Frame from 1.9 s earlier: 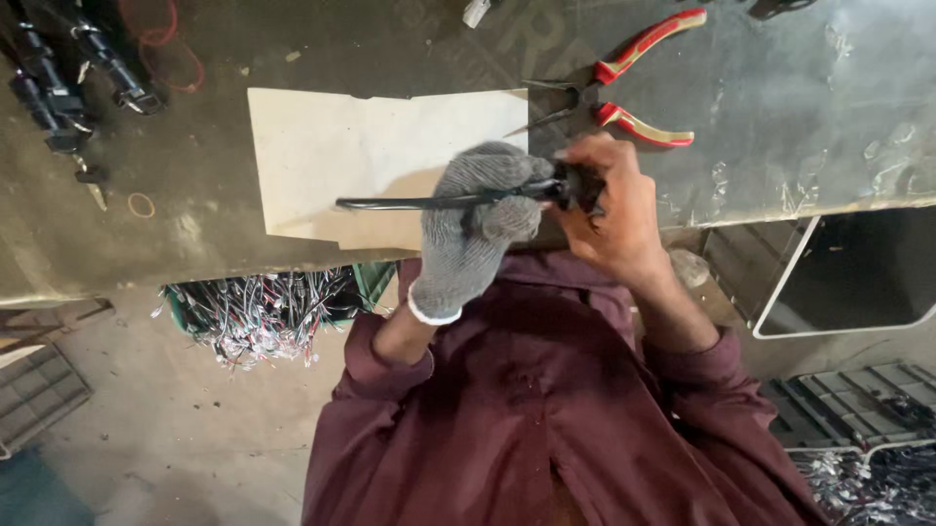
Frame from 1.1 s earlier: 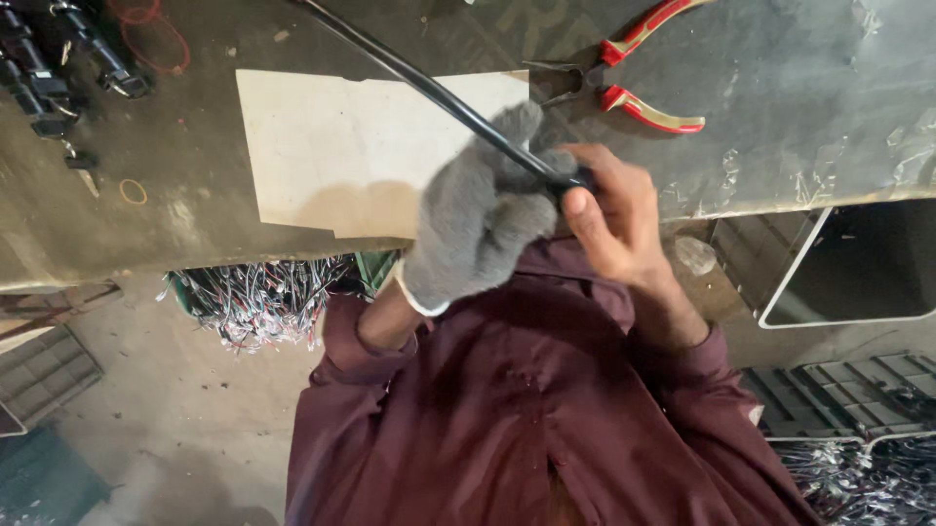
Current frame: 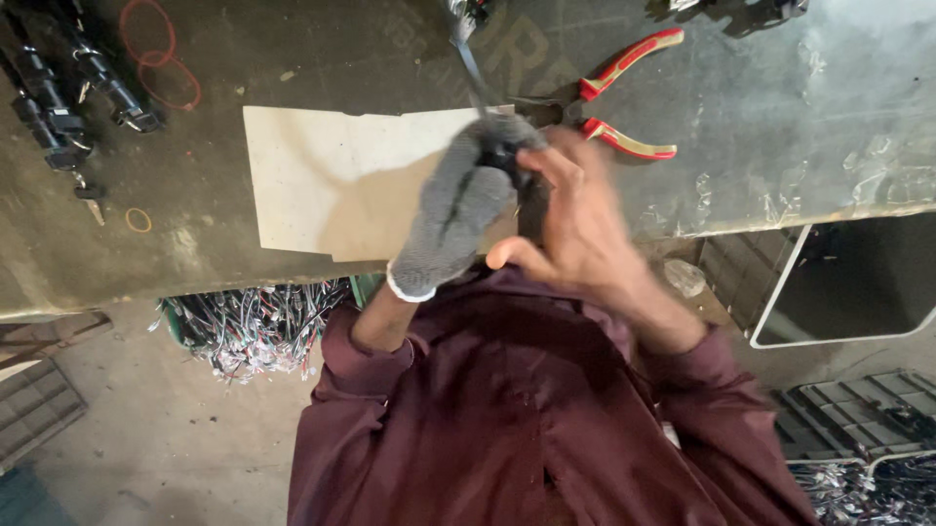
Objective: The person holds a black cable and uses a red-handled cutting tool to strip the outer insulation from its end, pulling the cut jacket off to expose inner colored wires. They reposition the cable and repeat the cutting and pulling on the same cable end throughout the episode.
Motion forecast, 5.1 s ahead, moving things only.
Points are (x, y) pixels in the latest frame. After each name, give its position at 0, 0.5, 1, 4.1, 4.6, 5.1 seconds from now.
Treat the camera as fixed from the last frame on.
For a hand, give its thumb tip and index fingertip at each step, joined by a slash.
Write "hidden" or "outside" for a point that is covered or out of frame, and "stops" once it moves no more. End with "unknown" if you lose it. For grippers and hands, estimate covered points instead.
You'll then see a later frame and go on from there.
red-handled needle-nose pliers: (591, 108) (659, 197) (562, 225) (591, 133) stops
black key switch with cable: (502, 153) (527, 236) (505, 256) (133, 110) stops
black key switch with cable: hidden hidden hidden hidden (440, 401) (570, 183)
left hand: (492, 180)/(502, 142) (515, 243)/(535, 223) (493, 280)/(496, 220) (550, 227)/(526, 145) (520, 233)/(510, 186) (540, 324)/(536, 264)
right hand: (493, 254)/(542, 157) (582, 194)/(592, 168) (519, 218)/(569, 205) (544, 154)/(586, 115) (505, 377)/(491, 363) (580, 300)/(575, 232)

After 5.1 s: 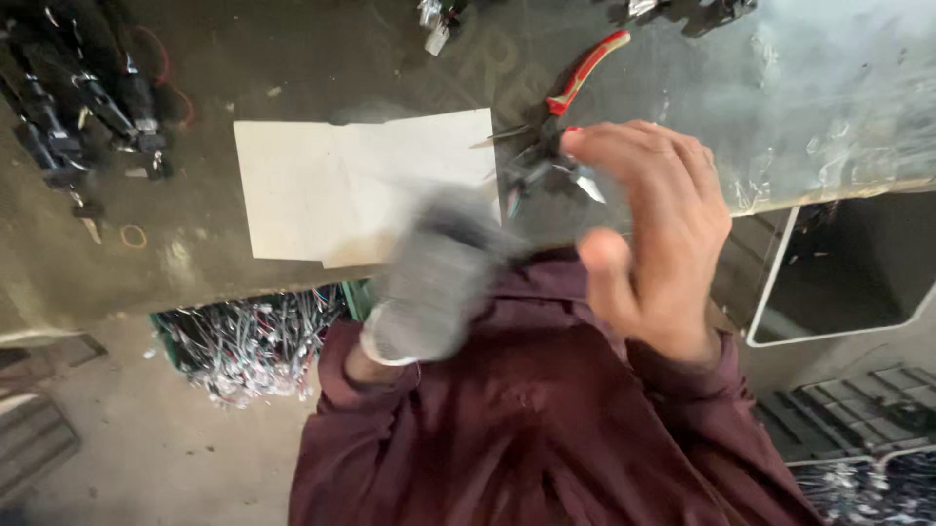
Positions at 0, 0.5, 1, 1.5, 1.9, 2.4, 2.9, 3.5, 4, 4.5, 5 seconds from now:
red-handled needle-nose pliers: (565, 117) (565, 117) (565, 117) (565, 117) (565, 117) (565, 117) (565, 117) (616, 129) (544, 210) (545, 210) (537, 225)
black key switch with cable: (544, 165) (534, 253) (510, 191) (521, 222) (522, 189) (521, 210) (512, 197) (467, 207) (502, 235) (492, 223) (498, 208)
left hand: (522, 298)/(517, 242) (557, 274)/(557, 263) (483, 218)/(473, 179) (509, 234)/(487, 172) (511, 202)/(487, 155) (518, 243)/(520, 195) (504, 205)/(510, 186) (493, 217)/(489, 191) (473, 234)/(501, 229) (515, 237)/(479, 168) (498, 221)/(481, 167)
right hand: (549, 253)/(544, 197) (813, 152)/(804, 136) (510, 222)/(519, 172) (520, 229)/(519, 189) (523, 206)/(510, 185) (521, 228)/(517, 228) (523, 217)/(497, 193) (608, 153)/(621, 119) (505, 201)/(543, 184) (537, 219)/(552, 193) (513, 237)/(537, 210)

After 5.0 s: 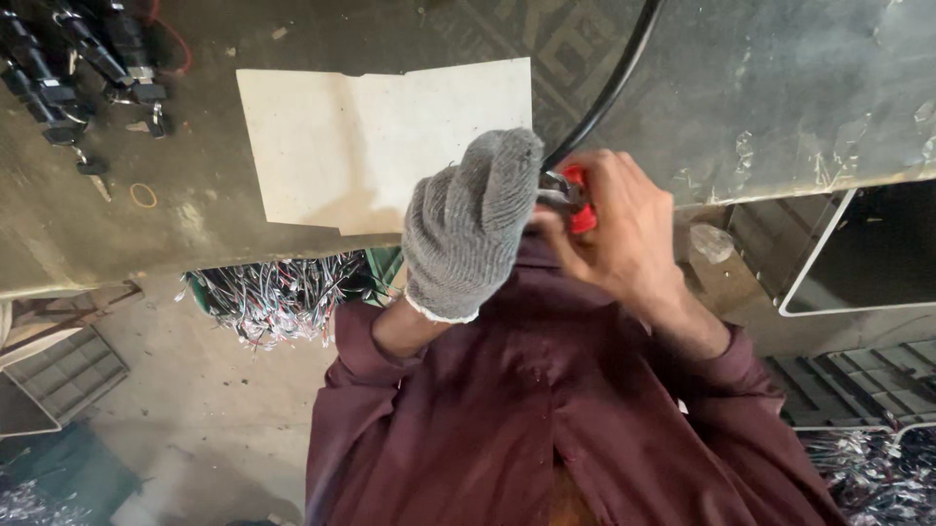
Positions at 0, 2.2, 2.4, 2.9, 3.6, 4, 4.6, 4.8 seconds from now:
red-handled needle-nose pliers: (578, 199) (625, 85) stops
black key switch with cable: (535, 183) (174, 42) stops
black key switch with cable: hidden outside outside outside (628, 132) (602, 212) (658, 312) (528, 209)
black key switch with cable: hidden hidden (627, 57) (670, 70) (613, 75) stops
left hand: (533, 194)/(519, 135) (717, 46)/outside outside (650, 29)/outside (629, 239)/(634, 180) (447, 252)/(464, 215) (636, 320)/(647, 305) (590, 222)/(583, 195)
right hand: (546, 206)/(576, 178) outside outside (701, 6)/outside (657, 239)/(630, 228) (517, 255)/(546, 242) (898, 421)/(856, 381) (910, 141)/(930, 40)

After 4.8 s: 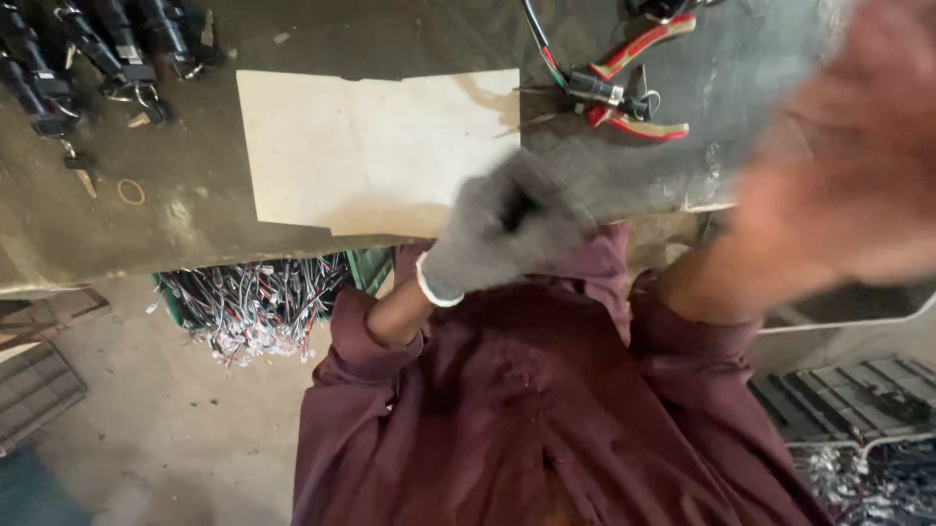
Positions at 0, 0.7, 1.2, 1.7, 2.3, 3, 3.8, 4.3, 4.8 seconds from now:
black key switch with cable: (524, 205) (551, 180) (552, 187) (545, 187) (542, 180) (540, 165) (523, 237) (467, 141) (487, 158)
left hand: (583, 216)/(575, 192) (510, 207)/(492, 178) (545, 210)/(529, 169) (537, 201)/(527, 176) (529, 187)/(512, 139) (533, 182)/(516, 129) (527, 255)/(540, 219) (477, 162)/(488, 121) (491, 174)/(508, 148)
right hand: (868, 127)/(879, 43) (550, 199)/(559, 152) (550, 205)/(549, 162) (539, 200)/(537, 163) (536, 199)/(542, 156) (542, 180)/(527, 157) (534, 249)/(495, 214) (507, 174)/(559, 87) (673, 74)/(722, 9)

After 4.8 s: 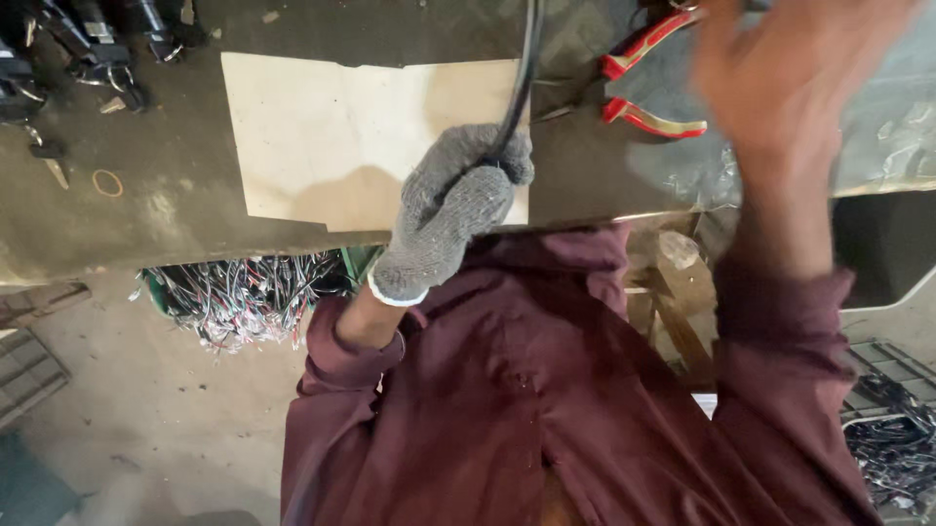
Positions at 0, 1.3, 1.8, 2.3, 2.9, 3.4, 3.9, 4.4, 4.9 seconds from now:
red-handled needle-nose pliers: (614, 89) (578, 185) (587, 207) (577, 218) (566, 176) (604, 108) stops
black key switch with cable: (490, 161) (526, 213) (532, 219) (554, 200) (530, 180) (185, 31) stops
black key switch with cable: (614, 86) (614, 86) (614, 86) (614, 86) (614, 86) (614, 86) (742, 27) (574, 117) (607, 198)
left hand: (494, 178)/(512, 149) (558, 249)/(524, 144) (558, 235)/(526, 160) (523, 201)/(534, 150) (532, 216)/(505, 140) (428, 119)/(352, 35) (598, 152)/(579, 63) (490, 188)/(504, 168) (422, 226)/(431, 195)
right hand: (681, 72)/(736, 5) (551, 174)/(573, 157) (581, 206)/(596, 182) (562, 215)/(579, 187) (529, 174)/(558, 144) unknown

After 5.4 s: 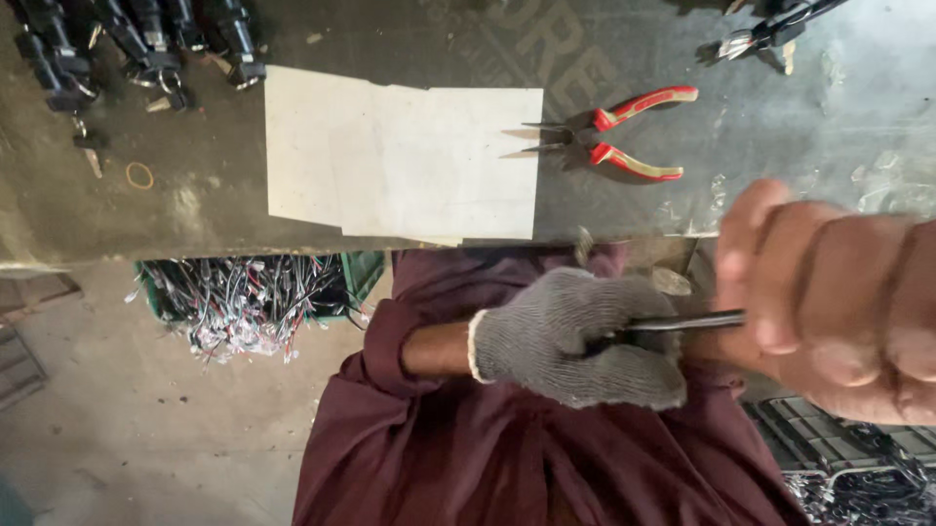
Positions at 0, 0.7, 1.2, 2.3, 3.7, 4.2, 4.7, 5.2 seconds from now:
red-handled needle-nose pliers: (603, 137) (603, 137) (603, 137) (603, 137) (603, 137) (603, 137) (596, 192) (585, 206)
black key switch with cable: (622, 333) (526, 234) (564, 188) (557, 201) (560, 247) (489, 149) (528, 225) (534, 236)
left hand: (660, 395)/(669, 345) (518, 226)/(549, 204) (546, 216)/(534, 185) (543, 215)/(533, 175) (544, 286)/(558, 251) (501, 171)/(510, 137) (562, 263)/(553, 179) (546, 274)/(538, 183)
right hand: (861, 381)/(862, 299) (548, 200)/(562, 146) (560, 216)/(567, 170) (550, 215)/(560, 172) (550, 275)/(511, 240) (536, 203)/(594, 109) (573, 191)/(593, 161) (551, 195)/(585, 179)

